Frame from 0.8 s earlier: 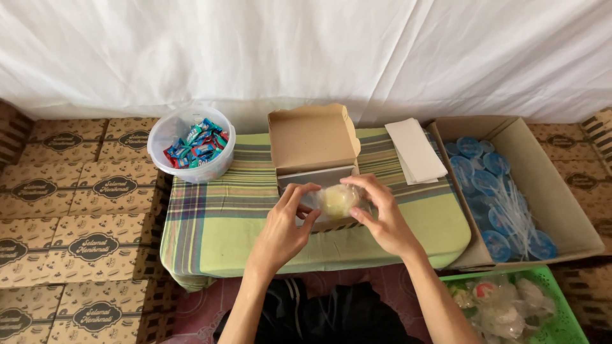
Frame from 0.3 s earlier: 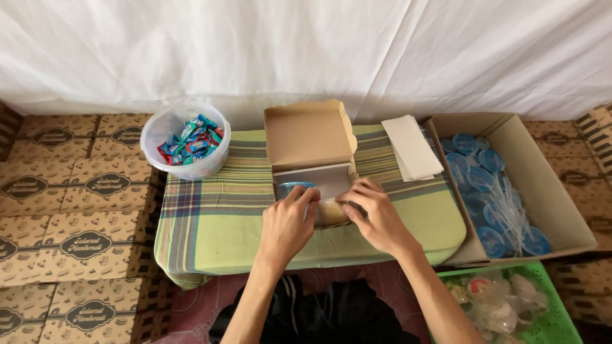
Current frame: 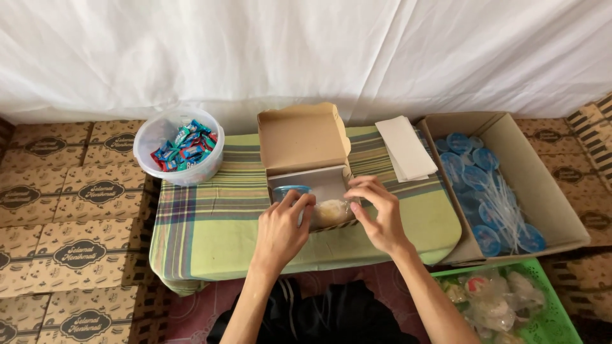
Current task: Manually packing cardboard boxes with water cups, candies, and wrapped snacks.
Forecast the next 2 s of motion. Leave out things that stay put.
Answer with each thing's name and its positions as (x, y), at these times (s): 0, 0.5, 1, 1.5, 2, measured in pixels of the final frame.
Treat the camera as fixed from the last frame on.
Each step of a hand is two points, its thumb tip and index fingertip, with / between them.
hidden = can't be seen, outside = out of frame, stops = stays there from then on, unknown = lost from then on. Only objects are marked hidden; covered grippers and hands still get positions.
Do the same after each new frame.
left hand: (309, 207)/(312, 208) (308, 210)/(315, 207) (307, 211)/(314, 204) (306, 216)/(326, 209) (312, 213)/(321, 201)
right hand: (350, 201)/(341, 201) (349, 197)/(339, 202) (347, 196)/(345, 205) (360, 189)/(354, 188) (481, 201)/(471, 199)

